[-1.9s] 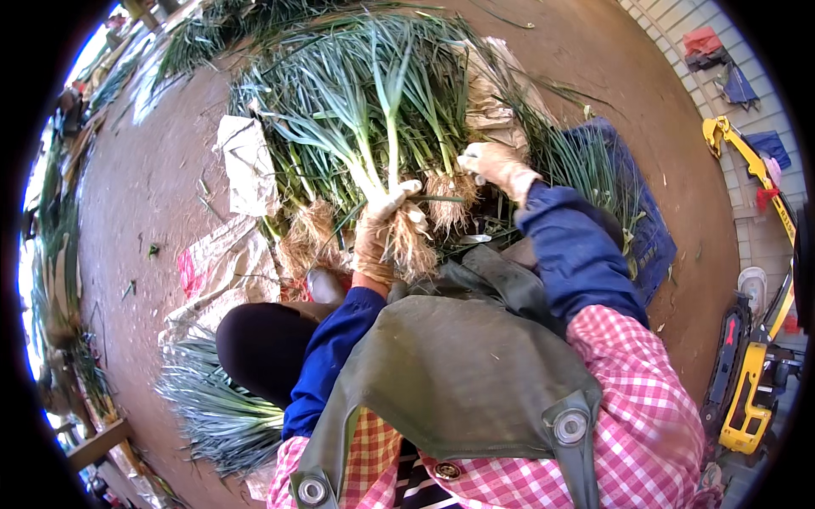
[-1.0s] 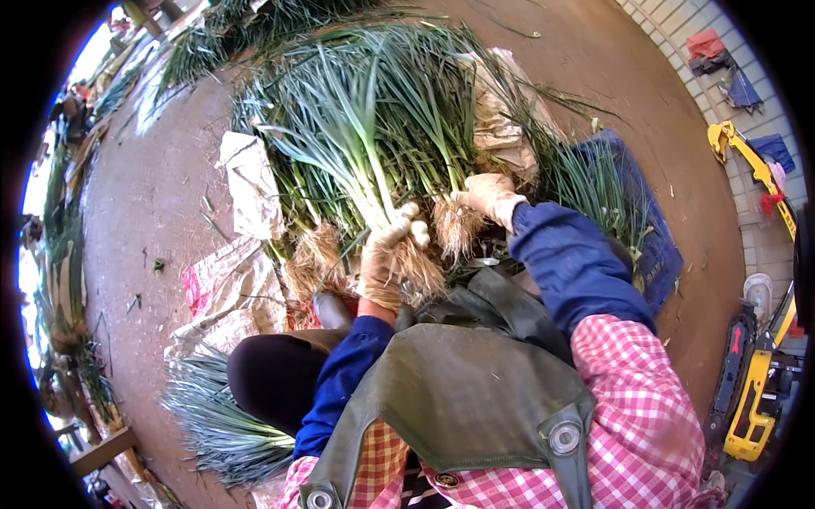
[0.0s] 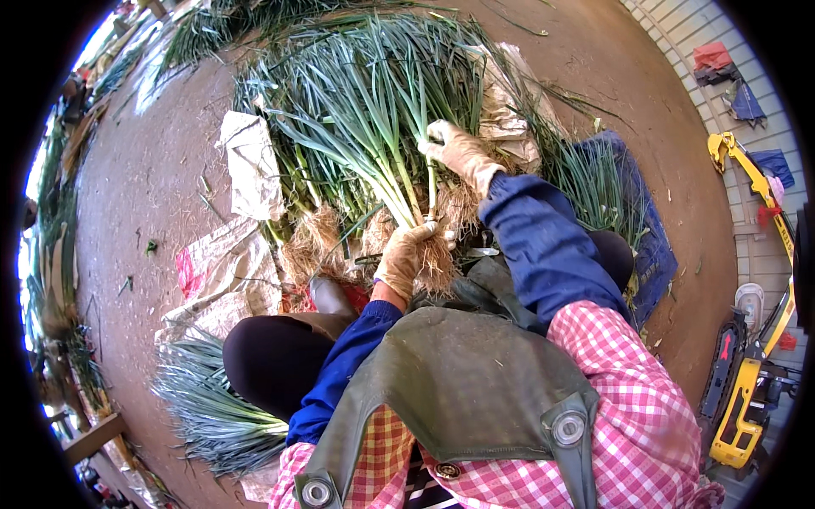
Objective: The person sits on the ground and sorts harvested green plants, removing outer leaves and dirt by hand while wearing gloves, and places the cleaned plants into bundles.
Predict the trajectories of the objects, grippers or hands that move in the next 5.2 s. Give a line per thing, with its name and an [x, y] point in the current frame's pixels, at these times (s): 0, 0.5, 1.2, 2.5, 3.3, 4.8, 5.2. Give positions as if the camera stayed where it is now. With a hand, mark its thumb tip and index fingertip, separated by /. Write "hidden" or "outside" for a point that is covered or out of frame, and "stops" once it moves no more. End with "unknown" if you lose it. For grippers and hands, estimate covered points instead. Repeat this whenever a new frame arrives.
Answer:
bundle of green garlic plants: [388, 176] [378, 178] [377, 179] [382, 175] [373, 158] [364, 172] [369, 170]
single green garlic plant: [427, 143] [413, 149] [411, 156] [423, 160] hidden hidden hidden
single green garlic plant: hidden hidden hidden hidden [456, 127] [392, 144] [391, 146]
left hand: [432, 228]/[438, 222] [415, 219]/[419, 214] [418, 227]/[420, 218] [395, 209]/[425, 215] [428, 209]/[434, 208] [401, 215]/[409, 201] [402, 219]/[411, 210]
right hand: [422, 145]/[433, 135] [429, 238]/[431, 238] [413, 224]/[410, 227] [426, 249]/[428, 243] [464, 159]/[475, 151] [450, 172]/[460, 168] [392, 154]/[384, 163]

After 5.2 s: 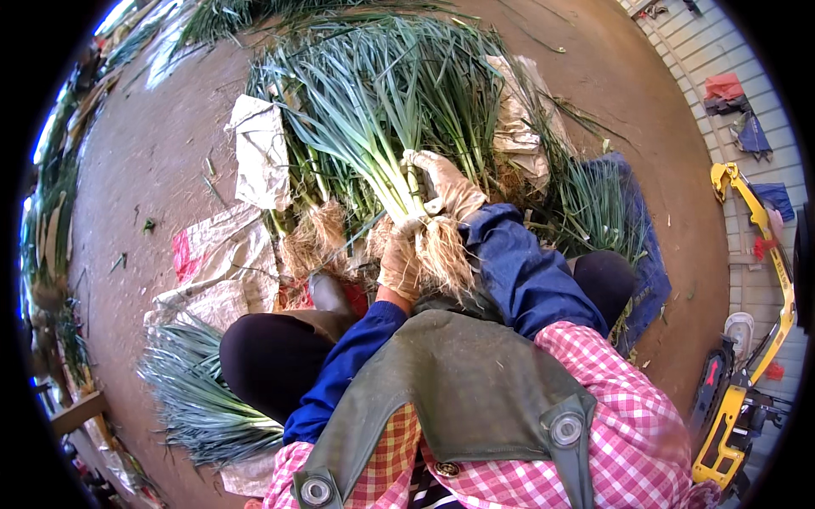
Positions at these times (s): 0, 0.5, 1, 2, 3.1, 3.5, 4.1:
left hand: [415, 222]/[424, 213] [420, 222]/[421, 220] [431, 223]/[437, 216] [424, 227]/[429, 218] [444, 227]/[445, 221] [441, 229]/[445, 228] [437, 228]/[440, 219]
right hand: [411, 154]/[401, 163] [432, 170]/[429, 175] [484, 226]/[474, 235] [436, 186]/[440, 188] [434, 180]/[425, 184] [491, 156]/[492, 158] [421, 189]/[422, 192]

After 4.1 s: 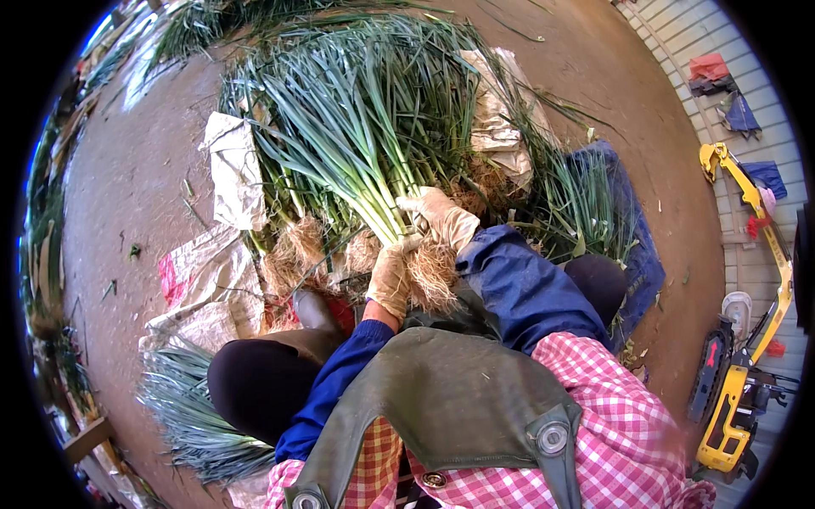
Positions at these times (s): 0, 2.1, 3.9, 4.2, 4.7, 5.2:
bundle of green garlic plants: [367, 188] [322, 207] [367, 181] [339, 197] [331, 200] [342, 204]
clump of rooted garlic plants: hidden [423, 160] [460, 146] [433, 141] [436, 147] [412, 173]
left hand: [416, 238]/[419, 228] [362, 260]/[371, 243] [389, 242]/[396, 234] [391, 239]/[400, 233] [392, 243]/[399, 233] [401, 238]/[409, 234]
right hand: [398, 197]/[399, 200] [503, 201]/[508, 198] [449, 196]/[449, 192] [436, 170]/[442, 171] [446, 171]/[442, 175] [416, 229]/[414, 219]

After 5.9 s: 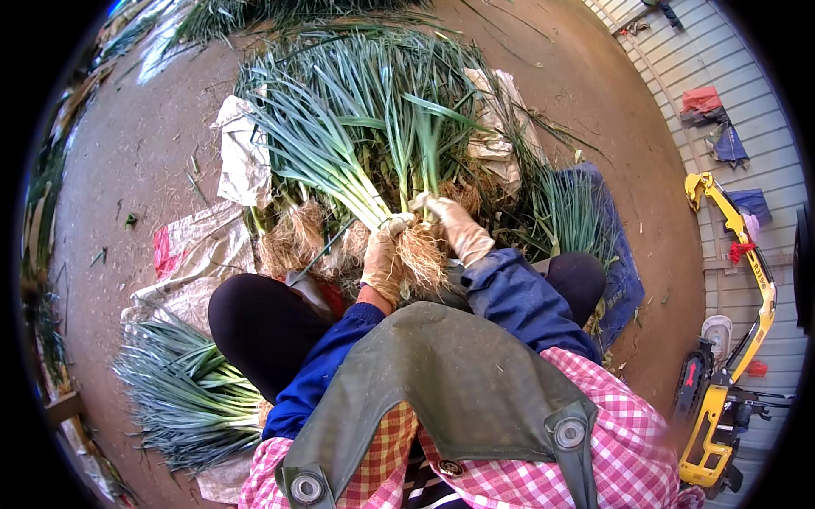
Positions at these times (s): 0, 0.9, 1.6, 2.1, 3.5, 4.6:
bundle of green garlic plants: [354, 188] [366, 184] [358, 187] [366, 182] [351, 179] [337, 181]
left hand: [398, 222]/[406, 217] [417, 231]/[419, 227] [403, 225]/[406, 225] [404, 224]/[413, 224] [402, 227]/[404, 217] [389, 218]/[395, 212]
right hand: [429, 197]/[421, 202] [408, 174]/[413, 175] [425, 195]/[409, 199] [398, 239]/[395, 229] [410, 191]/[413, 194] [426, 186]/[431, 185]

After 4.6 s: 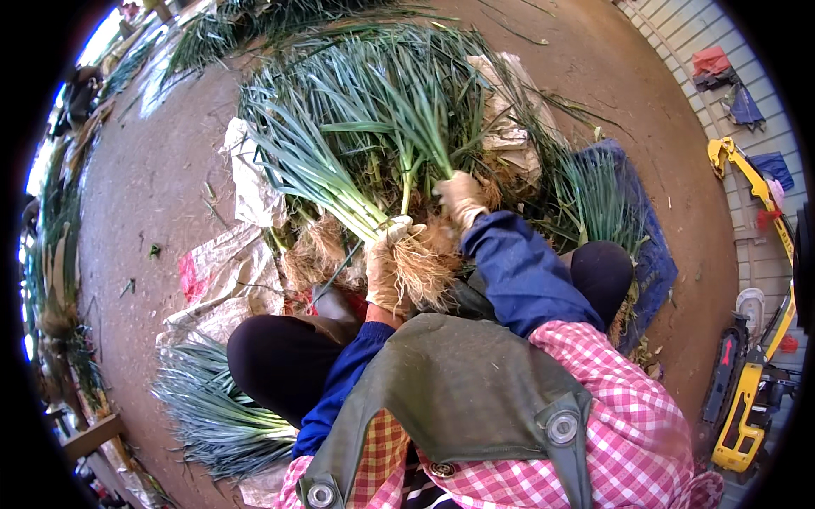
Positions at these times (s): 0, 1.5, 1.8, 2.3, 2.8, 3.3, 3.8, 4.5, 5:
bundle of green garlic plants: [341, 197] [351, 204] [363, 206] [364, 202] [368, 190] [355, 196] [353, 207] [370, 195] [358, 199]
single green garlic plant: [436, 150] [453, 148] [411, 162] [413, 181] [438, 161] [393, 158] [351, 180] hidden hidden
single green garlic plant: hidden hidden hidden hidden hidden [420, 175] [420, 175] [419, 158] [403, 171]
left hand: [399, 228]/[406, 221] [410, 234]/[410, 231] [419, 239]/[414, 237] [414, 233]/[415, 231] [430, 225]/[430, 214] [396, 227]/[407, 224] [407, 238]/[413, 234] [419, 229]/[426, 229] [406, 231]/[408, 230]
right hand: [439, 186]/[444, 183] [437, 170]/[433, 172] [410, 199]/[424, 190] [417, 223]/[412, 229] [672, 242]/[680, 242] [403, 226]/[411, 224] [434, 192]/[425, 202] [413, 175]/[422, 175] [455, 200]/[438, 181]

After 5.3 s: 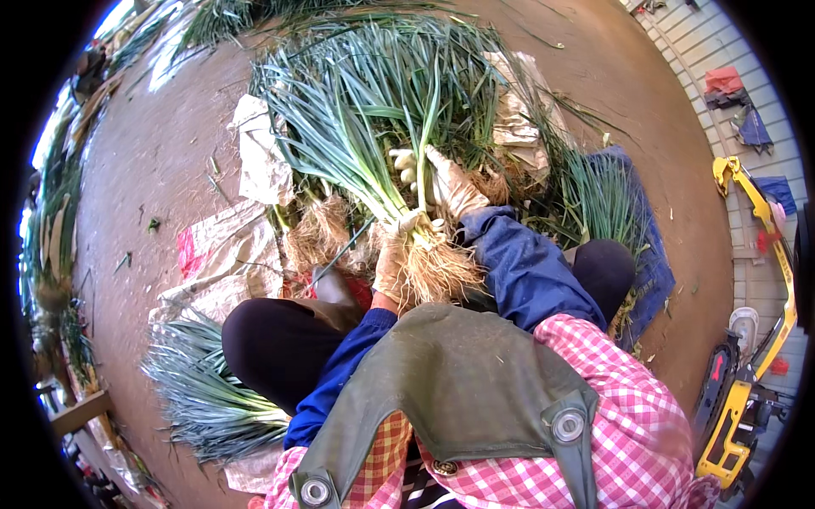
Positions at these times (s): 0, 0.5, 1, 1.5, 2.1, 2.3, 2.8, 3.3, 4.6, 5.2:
bundle of green garlic plants: [372, 182] [377, 187] [379, 182] [374, 181] [373, 178] [374, 177] [397, 193] [382, 187] [365, 181] [385, 179]
single green garlic plant: [422, 150] [409, 154] [404, 157] hidden hidden hidden hidden hidden hidden hidden
left hand: [409, 220]/[413, 218] [422, 224]/[421, 220] [412, 221]/[418, 214] [419, 220]/[424, 215] [408, 216]/[417, 204] [409, 218]/[420, 205] [424, 225]/[435, 226] [413, 222]/[421, 217] [412, 221]/[420, 217] [412, 217]/[427, 213]
right hand: [427, 145]/[398, 156] [406, 168]/[420, 165] [437, 204]/[434, 212] [442, 190]/[446, 208] [626, 221]/[633, 213] [491, 215]/[481, 209] [435, 255]/[430, 247] [456, 216]/[456, 215] [431, 211]/[438, 207] [430, 238]/[424, 237]

